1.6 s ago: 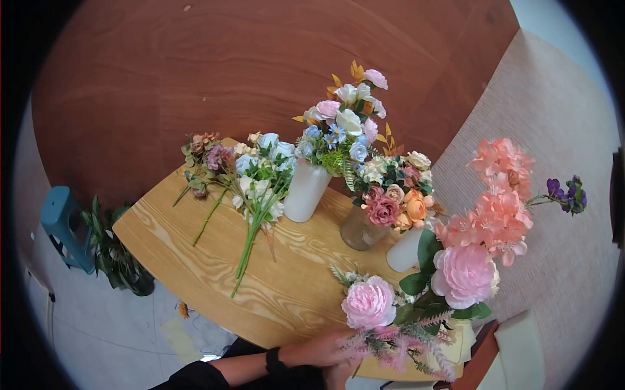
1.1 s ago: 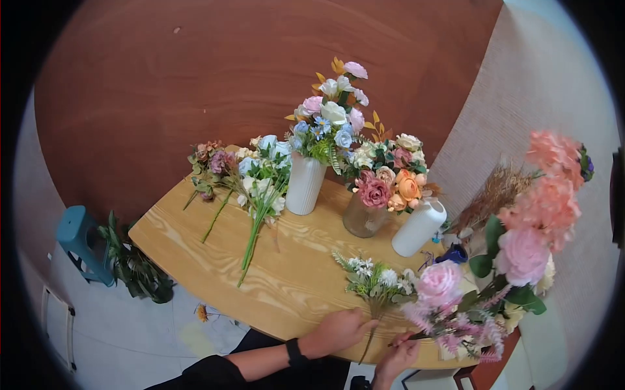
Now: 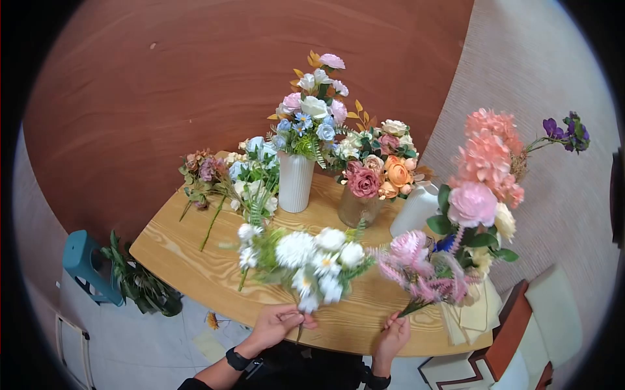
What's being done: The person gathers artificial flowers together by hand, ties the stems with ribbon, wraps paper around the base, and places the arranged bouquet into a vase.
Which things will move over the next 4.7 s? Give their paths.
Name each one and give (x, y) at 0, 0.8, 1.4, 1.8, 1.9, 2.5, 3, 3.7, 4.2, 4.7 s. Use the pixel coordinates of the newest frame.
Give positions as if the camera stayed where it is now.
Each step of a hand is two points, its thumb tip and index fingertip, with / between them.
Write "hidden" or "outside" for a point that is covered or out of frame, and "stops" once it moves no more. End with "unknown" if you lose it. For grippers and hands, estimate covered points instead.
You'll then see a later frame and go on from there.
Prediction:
pink, coral and cream flower bouquet: (459, 234) (387, 196) (373, 212) (374, 216) (371, 216) (381, 216) (372, 213) (369, 207) (370, 215) (348, 220)
white daisy and rose bunch: (303, 261) (349, 373) (345, 304) (349, 305) (347, 296) (348, 296) (344, 296) (344, 290) (350, 303) (331, 303)
left hand: (302, 317)/(309, 313) (347, 336)/(357, 325) (327, 318)/(329, 310) (327, 314)/(331, 301) (335, 311)/(336, 301) (328, 308)/(331, 301) (324, 313)/(326, 302) (334, 310)/(337, 302) (331, 323)/(336, 315) (336, 319)/(335, 310)
right hand: (401, 315)/(394, 319) (351, 292)/(346, 293) (331, 324)/(334, 311) (333, 318)/(335, 309) (333, 316)/(336, 309) (334, 324)/(332, 316) (330, 320)/(330, 314) (332, 323)/(330, 322) (324, 323)/(326, 319) (323, 325)/(320, 318)

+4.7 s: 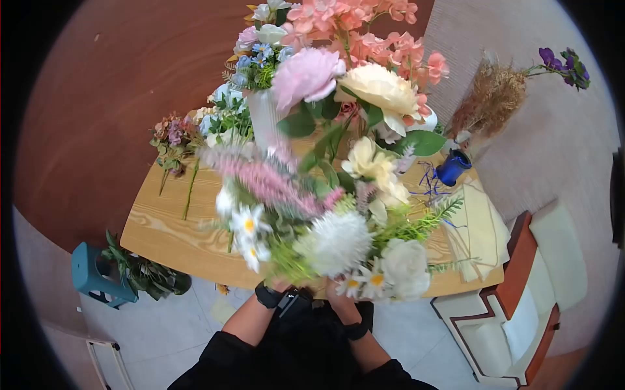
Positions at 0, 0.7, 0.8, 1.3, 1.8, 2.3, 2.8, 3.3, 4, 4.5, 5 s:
pink, coral and cream flower bouquet: (332, 151) (326, 167) (325, 168) (336, 168) (329, 124) (314, 114) (307, 107) (314, 115) (250, 116) (190, 110) (262, 104)
white daisy and rose bunch: (327, 249) (332, 265) (327, 266) (336, 261) (333, 198) (319, 184) (317, 174) (322, 189) (208, 176) (107, 200) (279, 182)
left hand: (335, 267)/(333, 257) (344, 257)/(342, 248) (344, 253)/(344, 244) (347, 252)/(348, 243) (342, 228)/(342, 229) (331, 211)/(332, 217) (332, 207)/(334, 213) (337, 222)/(335, 220) (316, 267)/(295, 256) (241, 358)/(261, 315) (303, 226)/(300, 218)
right hand: (323, 274)/(319, 268) (326, 264)/(323, 259) (329, 264)/(325, 258) (325, 264)/(321, 259) (328, 253)/(330, 234) (337, 248)/(334, 235) (336, 248)/(332, 236) (326, 248)/(323, 238) (322, 308)/(311, 284) (341, 335)/(311, 303) (329, 258)/(331, 243)

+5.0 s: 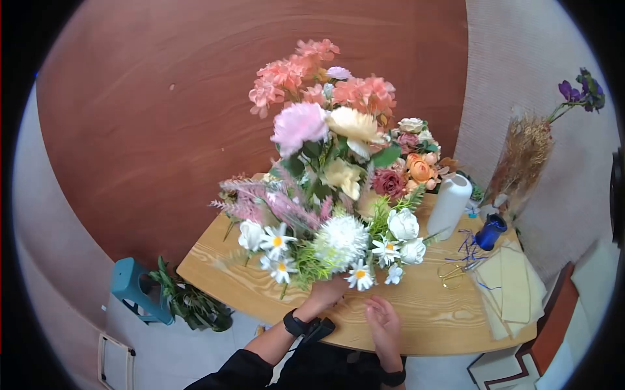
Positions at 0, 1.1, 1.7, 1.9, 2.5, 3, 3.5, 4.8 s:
pink, coral and cream flower bouquet: (322, 180) (372, 191) (385, 167) (390, 149) (392, 166) (388, 232) (381, 201) (387, 212)
white daisy and rose bunch: (332, 246) (371, 253) (382, 232) (388, 215) (395, 224) (375, 290) (378, 254) (384, 266)
left hand: (348, 283)/(346, 277) (375, 279)/(381, 285) (391, 293)/(395, 292) (403, 298)/(387, 304) (400, 287)/(404, 282) (374, 311)/(380, 305) (390, 299)/(393, 297) (395, 299)/(397, 299)
right hand: (366, 311)/(369, 299) (363, 300)/(367, 288) (373, 315)/(366, 316) (391, 323)/(367, 327) (380, 311)/(369, 314) (376, 324)/(381, 316) (378, 307)/(372, 305) (373, 317)/(368, 319)

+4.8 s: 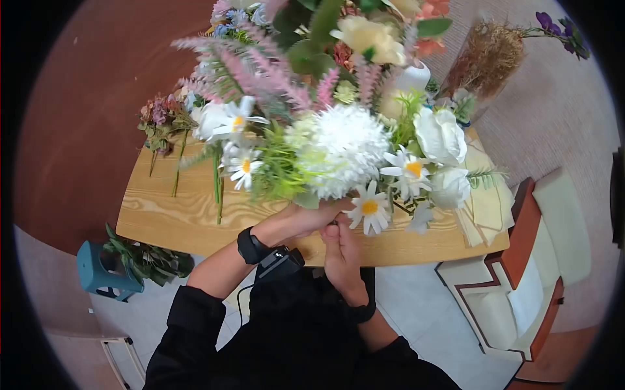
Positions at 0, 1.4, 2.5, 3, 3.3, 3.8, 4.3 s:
pink, coral and cream flower bouquet: (327, 88) (398, 90) (453, 88) (423, 81) (429, 91) (465, 112) (454, 107)
white daisy and rose bunch: (332, 158) (397, 173) (428, 140) (403, 148) (407, 153) (442, 169) (457, 159)
left hand: (354, 201)/(356, 200) (387, 221)/(392, 225) (436, 197)/(427, 194) (409, 207)/(417, 196) (417, 198)/(431, 186) (365, 246)/(380, 238) (397, 165)/(405, 160)
right hand: (329, 227)/(323, 231) (374, 233)/(367, 234) (430, 210)/(428, 208) (394, 224)/(404, 207) (395, 226)/(394, 207) (420, 223)/(426, 220) (431, 210)/(431, 203)

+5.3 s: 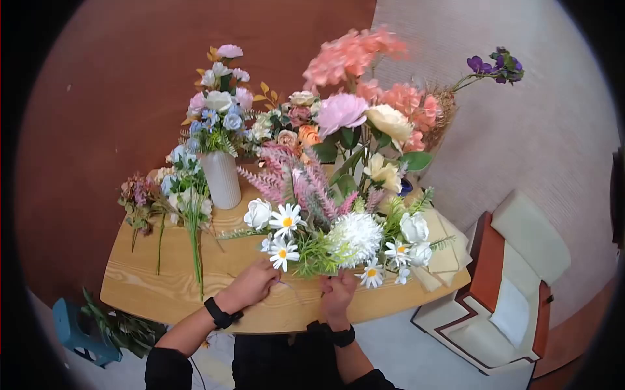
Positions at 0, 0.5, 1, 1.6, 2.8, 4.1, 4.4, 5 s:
pink, coral and cream flower bouquet: (347, 171) (350, 178) (306, 181) (298, 186) (270, 192) (288, 187) (303, 185) (291, 188)
white daisy and rose bunch: (340, 244) (342, 250) (307, 248) (300, 241) (285, 250) (296, 247) (308, 236) (298, 247)
thin blue ribbon: (281, 284) (275, 269) (303, 283) (342, 299) hidden hidden (311, 286) (325, 301)
left hand: (275, 285)/(277, 280) (277, 274)/(279, 269) (282, 263)/(286, 255) (264, 269)/(271, 257) (289, 282)/(294, 274) (272, 282)/(279, 268) (304, 279)/(303, 270) (260, 268)/(268, 269)
right hand: (331, 276)/(333, 276) (328, 284)/(333, 281) (309, 284)/(309, 285) (316, 279)/(307, 289) (301, 296)/(301, 284) (308, 290)/(311, 277) stops

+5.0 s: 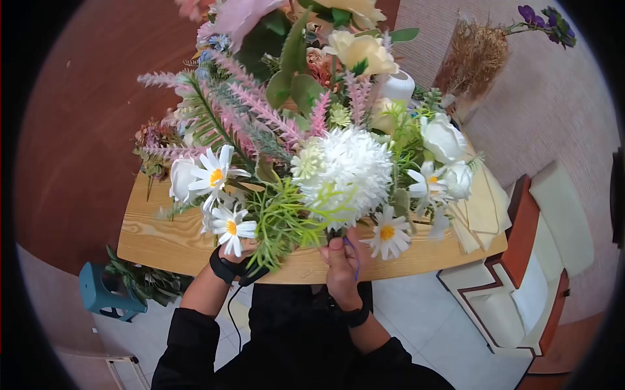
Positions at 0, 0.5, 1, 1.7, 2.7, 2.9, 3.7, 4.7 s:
pink, coral and cream flower bouquet: (317, 112) (322, 113) (313, 118) (322, 139) (317, 139) (338, 132) (317, 134) (338, 141)
white daisy and rose bunch: (324, 185) (327, 180) (318, 183) (322, 240) (321, 208) (339, 201) (338, 204) (357, 223)
thin blue ribbon: (353, 253) (344, 266) (332, 269) hidden (326, 270) (336, 270) hidden (358, 296)
left hand: (279, 209)/(289, 211) (335, 233)/(332, 227) (336, 234)/(330, 225) (328, 212)/(328, 190) (301, 254)/(305, 230) (287, 249)/(293, 238) (391, 321)/(390, 312) (297, 282)/(300, 265)
right hand: (334, 239)/(335, 226) (335, 237)/(334, 225) (331, 245)/(325, 232) (305, 279)/(305, 264) (318, 246)/(318, 235) (337, 238)/(332, 229) (329, 250)/(326, 245) (326, 270)/(324, 252)

